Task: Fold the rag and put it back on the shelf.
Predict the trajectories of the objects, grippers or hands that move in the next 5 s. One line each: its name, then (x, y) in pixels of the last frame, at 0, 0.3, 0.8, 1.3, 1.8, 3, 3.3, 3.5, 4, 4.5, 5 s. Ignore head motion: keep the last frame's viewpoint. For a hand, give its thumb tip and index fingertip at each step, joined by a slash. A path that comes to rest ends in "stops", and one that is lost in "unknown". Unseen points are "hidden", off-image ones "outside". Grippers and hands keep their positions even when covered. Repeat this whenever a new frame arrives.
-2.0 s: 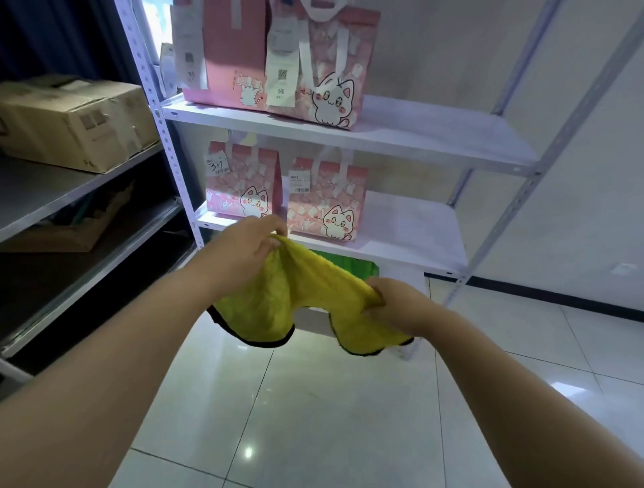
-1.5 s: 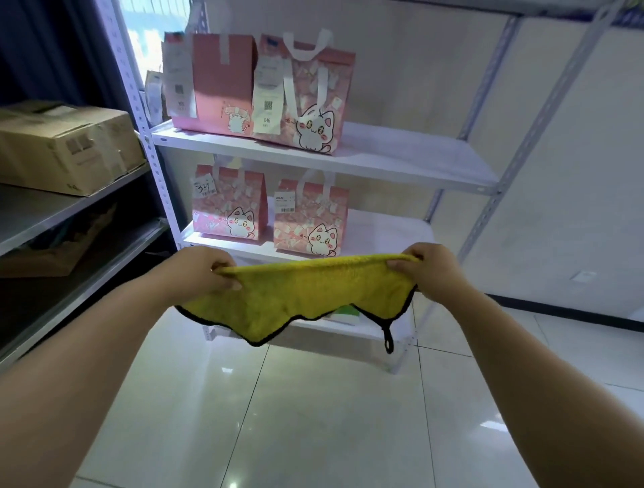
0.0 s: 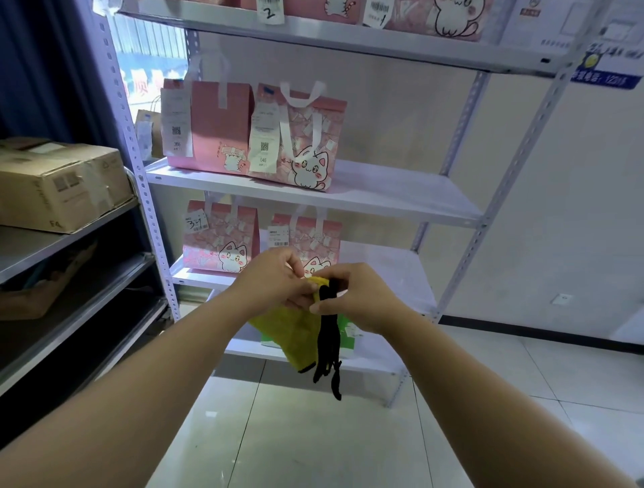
yellow rag with black trim: (300, 330) (310, 325) (322, 272) (387, 235) (434, 135) (413, 188) (414, 186) (419, 183) (416, 194) (420, 190) (448, 193)
left hand: (318, 287)/(303, 275) (302, 296)/(290, 269) (299, 241)/(299, 242) (359, 215)/(359, 210) (403, 142)/(408, 135) (396, 208)/(399, 196) (391, 201)/(398, 197) (399, 180)/(406, 174) (399, 185)/(398, 184) (399, 191)/(403, 183) (441, 201)/(443, 190)
right hand: (313, 310)/(310, 291) (329, 282)/(315, 269) (379, 255)/(368, 244) (429, 220)/(425, 215) (460, 146)/(460, 137) (425, 215)/(421, 203) (431, 205)/(429, 203) (440, 188)/(442, 195) (433, 192)/(436, 195) (429, 196)/(429, 194) (454, 207)/(461, 207)

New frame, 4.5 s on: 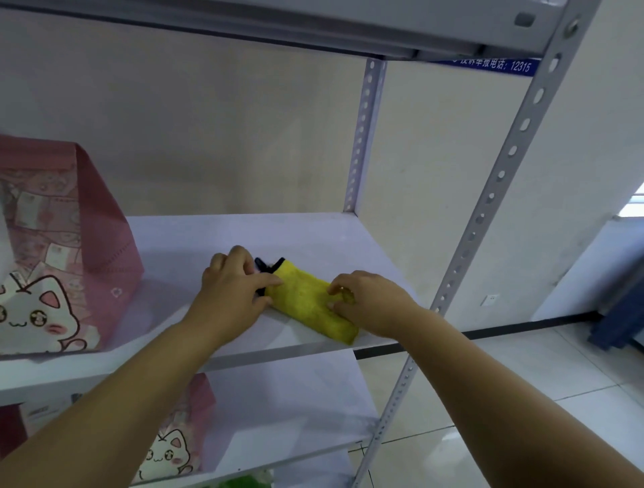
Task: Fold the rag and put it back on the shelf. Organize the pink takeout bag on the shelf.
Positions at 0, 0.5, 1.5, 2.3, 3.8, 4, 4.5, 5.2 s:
yellow rag with black trim: (307, 300) (360, 292) (401, 330) stops
pink patterned cat bag marked 1: outside outside outside outside outside outside (262, 178) (277, 243)
left hand: (271, 298)/(278, 279) (350, 303)/(351, 272) (327, 228)/(322, 220) outside unknown
right hand: (328, 300)/(328, 290) (376, 316)/(386, 307) (363, 191)/(362, 196) outside unknown

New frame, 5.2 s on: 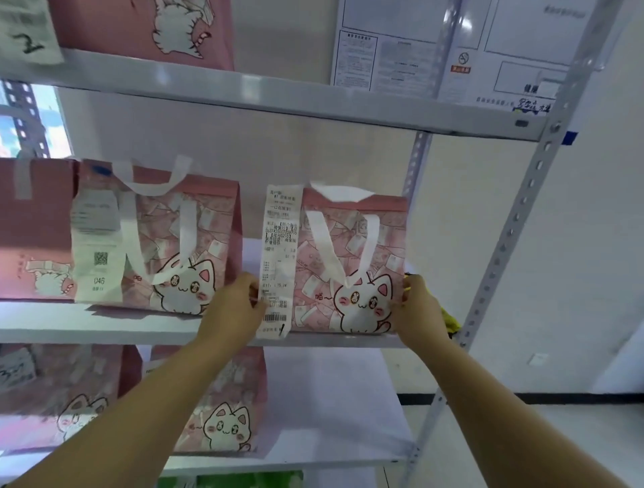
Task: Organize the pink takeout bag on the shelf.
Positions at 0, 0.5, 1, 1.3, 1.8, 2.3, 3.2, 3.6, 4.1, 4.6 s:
left hand: (266, 301)/(263, 292) (265, 295)/(256, 295) (209, 278)/(201, 280) (79, 241)/(62, 242) outside outside outside unknown
right hand: (398, 299)/(399, 285) (409, 290)/(410, 290) (328, 257)/(332, 250) (211, 197)/(228, 202) outside outside outside outside unknown

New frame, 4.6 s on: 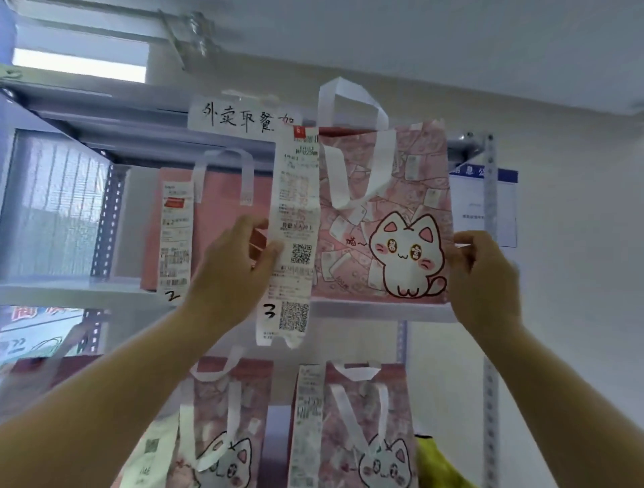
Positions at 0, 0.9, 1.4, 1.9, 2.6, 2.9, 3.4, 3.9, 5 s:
pink patterned cat bag marked 1: (354, 431) (354, 431) (354, 431) (354, 431) (354, 431) (354, 431) (352, 429) (361, 438) (71, 295)
pink patterned cat bag marked 3: (364, 214) (358, 246) (352, 248) stops
left hand: (282, 239)/(275, 229) (302, 263)/(296, 255) (285, 288)/(276, 282) (232, 399)/(222, 398) (249, 464)/(243, 471) (291, 484)/(281, 476) outside/(300, 465) outside outside
right hand: (454, 243)/(451, 242) (409, 270)/(410, 262) (405, 279)/(412, 271) (355, 381)/(364, 382) (343, 464)/(353, 468) outside (416, 473)/(417, 461) outside/(427, 480) (156, 408)/(155, 387)

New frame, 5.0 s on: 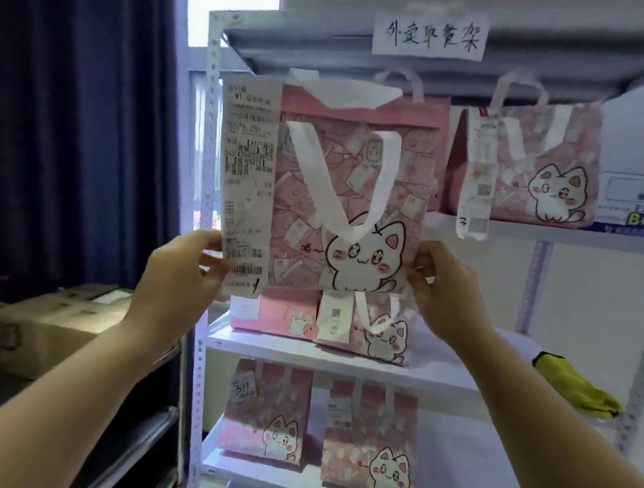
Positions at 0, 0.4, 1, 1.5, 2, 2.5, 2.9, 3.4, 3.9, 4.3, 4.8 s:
pink patterned cat bag marked 1: (335, 191) (282, 117) (278, 142) (279, 150) (273, 165) stops
plain pink bag with receipt 366: (277, 314) (277, 314) (277, 314) (277, 314) (277, 314) (277, 314) (277, 314) (284, 294) (277, 296) (266, 298) (291, 359)
left hand: (233, 260)/(235, 247) (202, 171)/(206, 157) (218, 169)/(220, 159) (228, 171)/(222, 168) (227, 177)/(224, 175) (234, 271)/(232, 272) (240, 293)/(233, 276) (232, 294)/(236, 280) (216, 292)/(223, 283) (200, 302)/(208, 286) (213, 376)/(219, 345)
right hand: (407, 266)/(405, 253) (352, 176)/(349, 163) (326, 175)/(326, 168) (317, 173)/(326, 170) (295, 174)/(304, 175) (272, 268)/(282, 264) (292, 291)/(314, 269) (303, 293)/(316, 288) (303, 293)/(313, 280) (297, 299)/(313, 281) (340, 375)/(357, 349)

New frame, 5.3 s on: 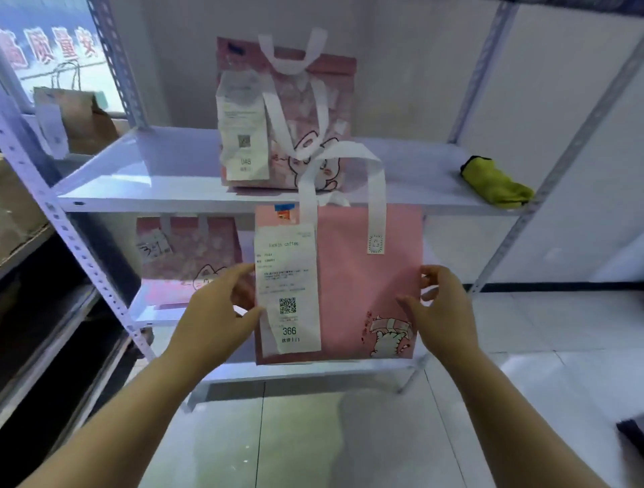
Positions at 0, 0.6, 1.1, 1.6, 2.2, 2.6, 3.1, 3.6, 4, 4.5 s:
plain pink bag with receipt 366: (338, 284) (406, 300) (408, 274) (398, 273) (408, 273) stops
pink patterned cat bag with small handwritten label: (186, 260) (186, 260) (186, 260) (186, 260) (186, 260) (186, 260) (186, 260) (186, 260) (186, 260) (203, 269)
left hand: (265, 310)/(265, 271) (357, 297)/(359, 282) (374, 281)/(374, 269) (378, 286)/(373, 268) (379, 272)/(373, 266) (330, 271)/(323, 266) (218, 285)/(213, 280) (150, 288)/(148, 286) (152, 282)/(144, 277) (147, 292)/(147, 285)
right hand: (398, 293)/(415, 270) (463, 302)/(468, 296) (459, 281)/(458, 272) (439, 281)/(442, 268) (437, 267)/(437, 265) (392, 260)/(391, 258) (292, 267)/(294, 265) (233, 280)/(239, 280) (229, 278)/(239, 273) (239, 283)/(243, 277)

